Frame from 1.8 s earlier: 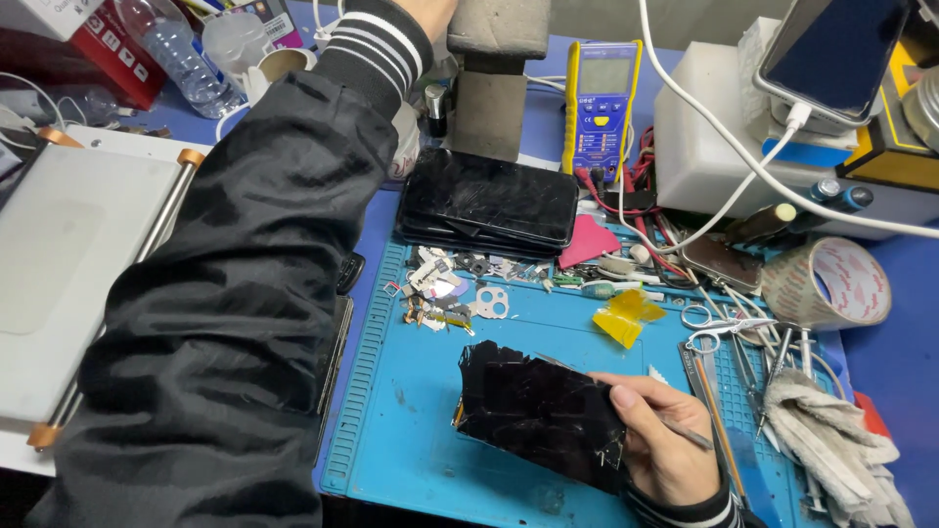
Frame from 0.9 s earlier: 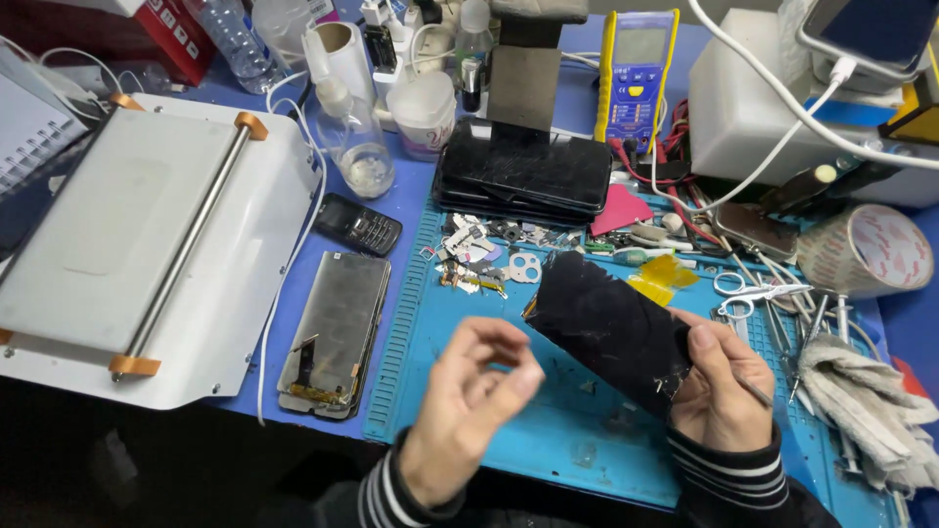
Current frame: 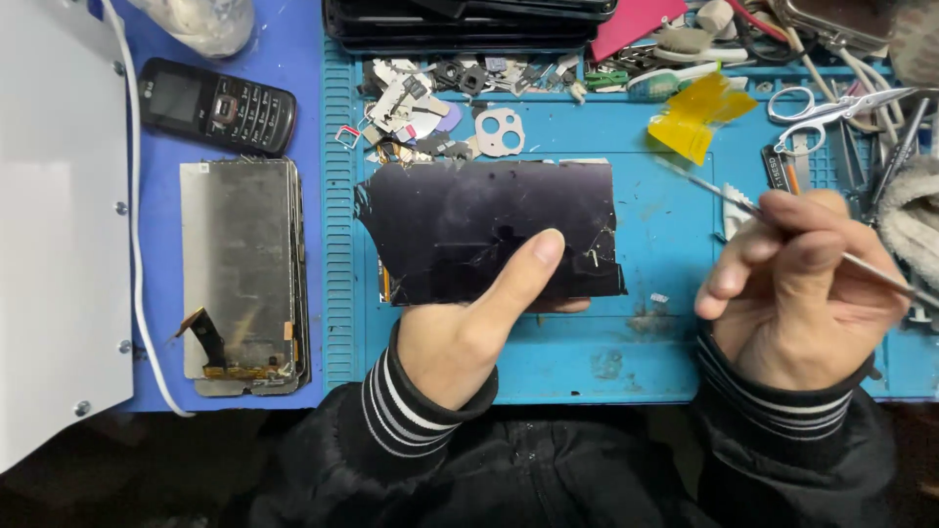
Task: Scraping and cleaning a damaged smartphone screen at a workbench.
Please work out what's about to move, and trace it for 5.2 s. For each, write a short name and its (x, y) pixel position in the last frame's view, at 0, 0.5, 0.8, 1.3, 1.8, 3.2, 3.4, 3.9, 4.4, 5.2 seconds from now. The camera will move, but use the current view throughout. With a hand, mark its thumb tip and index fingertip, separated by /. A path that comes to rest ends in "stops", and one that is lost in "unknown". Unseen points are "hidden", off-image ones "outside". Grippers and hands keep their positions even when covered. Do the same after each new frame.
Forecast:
cracked black smartphone screen: (491, 232) (479, 212) (477, 214) (481, 222) (484, 219) (415, 185) (413, 184) (416, 185) (422, 187) (448, 164)
metal scalpel: (814, 243) (758, 255) (721, 288) (724, 293) (766, 249) (687, 324) (719, 305) (750, 229) (719, 259) (853, 168)
left hand: (554, 252)/(569, 218) (532, 233)/(553, 209) (527, 232)/(546, 213) (551, 277)/(563, 238) (548, 269)/(558, 227) (463, 188)/(491, 162) (464, 188)/(495, 163) (467, 188)/(504, 165) (473, 186)/(506, 166) (491, 159)/(532, 152)
right hand: (820, 245)/(775, 207) (735, 260)/(769, 235) (688, 291)/(725, 268) (681, 294)/(714, 287) (775, 243)/(773, 230) (607, 289)/(648, 257) (630, 277)/(657, 257) (767, 215)/(718, 232) (658, 252)/(667, 236) (866, 142)/(794, 154)

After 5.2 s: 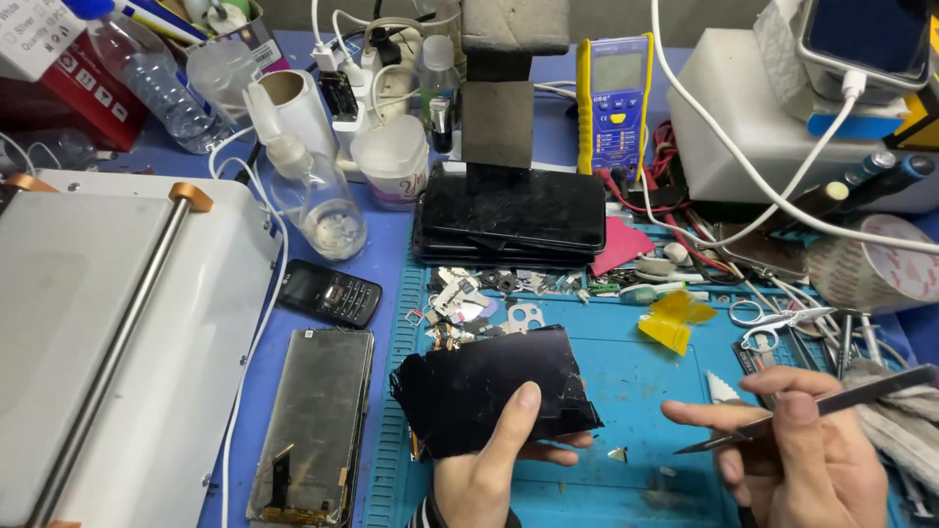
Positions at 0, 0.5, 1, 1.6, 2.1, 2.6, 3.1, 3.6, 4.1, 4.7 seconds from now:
cracked black smartphone screen: (496, 392) (519, 416) (503, 407) (509, 409) (511, 411) (514, 416) (515, 418) (522, 417) (530, 415) (521, 405)
metal scalpel: (810, 411) (759, 389) (693, 402) (699, 422) (785, 406) (774, 388) (734, 419) (715, 424) (714, 415) (702, 412)
left hand: (529, 393)/(558, 383) (573, 427)/(570, 386) (550, 416)/(568, 399) (556, 420)/(571, 399) (559, 420)/(574, 396) (570, 434)/(585, 418) (569, 440)/(580, 416) (580, 464)/(598, 435) (556, 455)/(581, 420) (568, 432)/(586, 411)
right hand: (810, 393)/(763, 392) (736, 397)/(740, 365) (677, 412)/(672, 401) (682, 439)/(674, 432) (761, 411)/(747, 387) (754, 392)/(739, 364) (700, 417)/(727, 402) (703, 419)/(715, 394) (692, 414)/(705, 395) (677, 421)/(697, 403)

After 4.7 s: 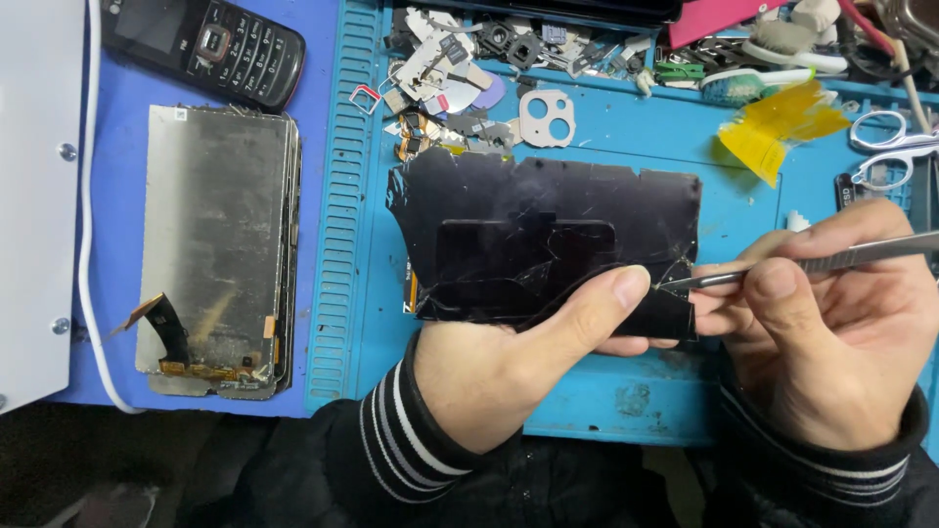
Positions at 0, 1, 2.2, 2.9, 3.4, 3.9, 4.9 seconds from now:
cracked black smartphone screen: (549, 243) (433, 197) (532, 258) (544, 248) (545, 239) (544, 245) (529, 223)
metal scalpel: (819, 264) (801, 336) (862, 260) (867, 260) (841, 244) (813, 248) (816, 245)
left hand: (630, 296)/(653, 258) (507, 211)/(535, 177) (612, 292)/(606, 242) (631, 288)/(633, 219) (618, 282)/(608, 208) (620, 283)/(617, 242) (603, 265)/(616, 221)
right hand: (777, 274)/(808, 248) (689, 283)/(704, 278) (768, 256)/(788, 242) (801, 241)/(827, 240) (755, 244)/(778, 243) (733, 246)/(746, 244) (764, 232)/(789, 233)

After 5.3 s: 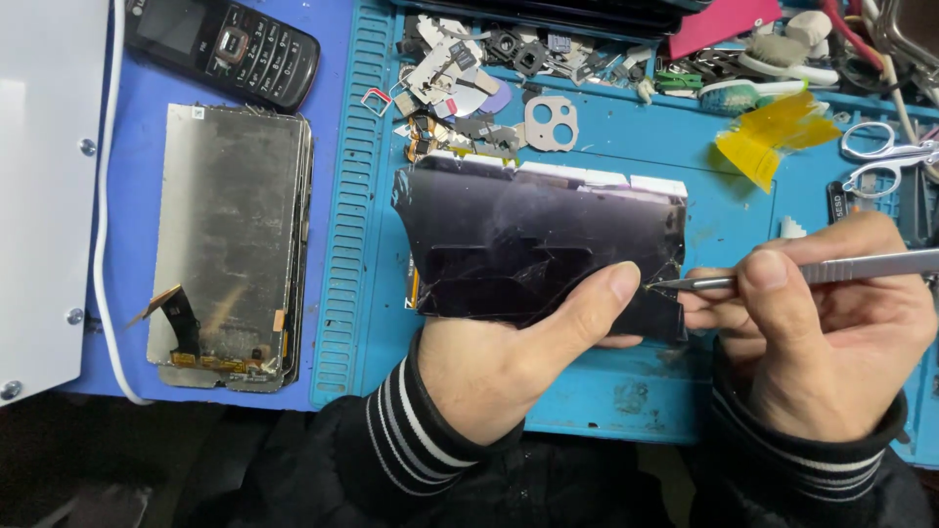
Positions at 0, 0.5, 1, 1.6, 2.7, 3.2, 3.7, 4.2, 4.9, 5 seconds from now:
metal scalpel: (810, 273) (807, 274) (809, 270) (788, 264) (800, 261) (795, 254) (803, 264) stops
left hand: (624, 294)/(635, 254) (625, 295)/(640, 265) (624, 299)/(641, 264) (619, 296)/(623, 265) (623, 295)/(631, 261) (622, 298)/(630, 270) (623, 287)/(621, 241) (623, 294)/(627, 260) (621, 287)/(625, 245) (621, 288)/(625, 247)
right hand: (764, 260)/(791, 261) (765, 259)/(789, 265) (776, 256)/(796, 259) (740, 271)/(752, 268) (756, 265)/(772, 254) (747, 271)/(749, 271) (759, 271)/(774, 255) (758, 280)/(767, 264) (756, 273)/(770, 260) (762, 275)/(774, 259)

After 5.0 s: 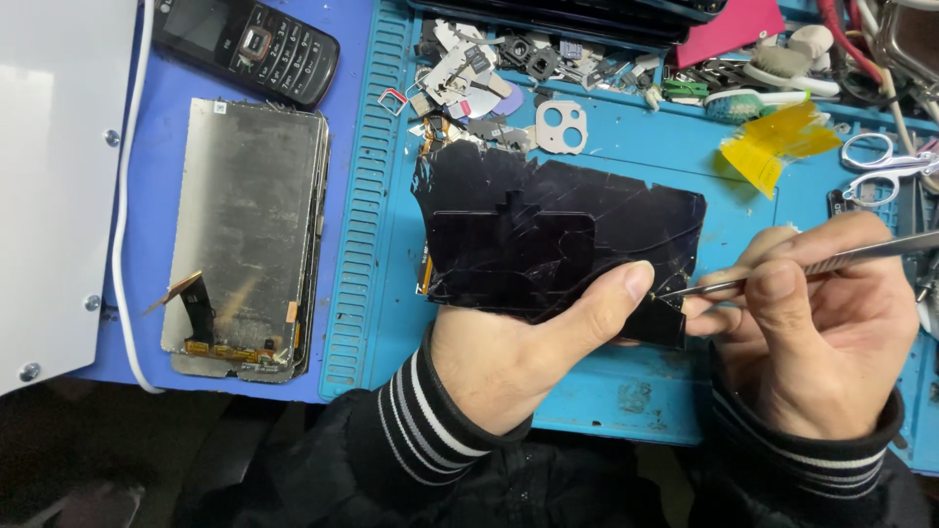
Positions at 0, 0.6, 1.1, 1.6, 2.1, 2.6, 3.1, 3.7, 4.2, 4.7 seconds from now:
cracked black smartphone screen: (559, 243) (566, 248) (556, 242) (552, 244) (551, 241) (552, 239) (551, 242) (550, 241) (503, 227) (523, 227)
metal scalpel: (810, 267) (803, 268) (815, 276) (814, 292) (815, 298) (814, 298) (813, 298) (828, 294) (812, 401) (722, 463)
left hand: (635, 282)/(639, 242) (631, 288)/(634, 256) (636, 278)/(648, 232) (636, 275)/(641, 224) (631, 269)/(639, 222) (633, 273)/(639, 238) (633, 275)/(637, 219) (632, 268)/(636, 235) (594, 234)/(597, 203) (613, 250)/(614, 217)
right hand: (771, 274)/(782, 259) (764, 280)/(773, 270) (771, 262)/(799, 262) (758, 273)/(786, 289) (757, 276)/(791, 288) (754, 278)/(796, 285) (750, 279)/(799, 285) (788, 272)/(816, 272) (682, 344)/(730, 341) (634, 383)/(667, 384)

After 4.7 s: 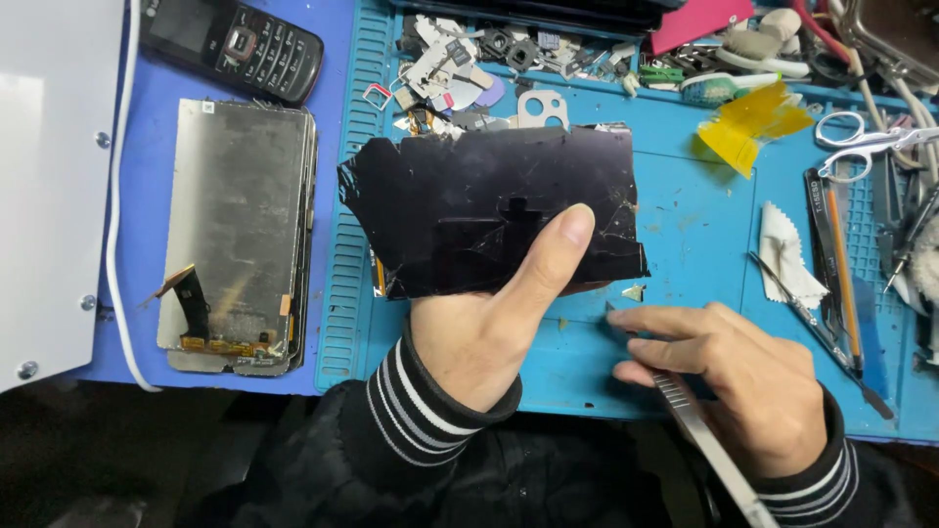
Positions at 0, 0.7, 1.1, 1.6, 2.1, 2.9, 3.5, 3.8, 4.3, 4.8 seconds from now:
cracked black smartphone screen: (496, 214) (516, 211) (528, 211) (537, 211) (538, 213) (537, 208) (537, 192) (533, 194) (529, 195) (521, 191)
metal scalpel: (704, 440) outside outside outside outside outside (929, 204) (856, 240) (806, 273) (795, 272)
left hand: (581, 231)/(583, 201) (588, 239)/(551, 158) (599, 237)/(558, 157) (610, 238)/(567, 164) (612, 234)/(597, 179) (615, 228)/(603, 171) (622, 221)/(631, 172) (614, 220)/(611, 182) (610, 221)/(623, 191) (603, 214)/(622, 183)
right hand: (618, 368)/(649, 366) (886, 233)/(812, 238) (882, 191)/(927, 160) (805, 208)/(883, 182) (784, 214)/(880, 185) (820, 219)/(883, 201) (829, 201)/(866, 183) (783, 227)/(830, 218) (740, 255)/(796, 243) (733, 253)/(794, 244)

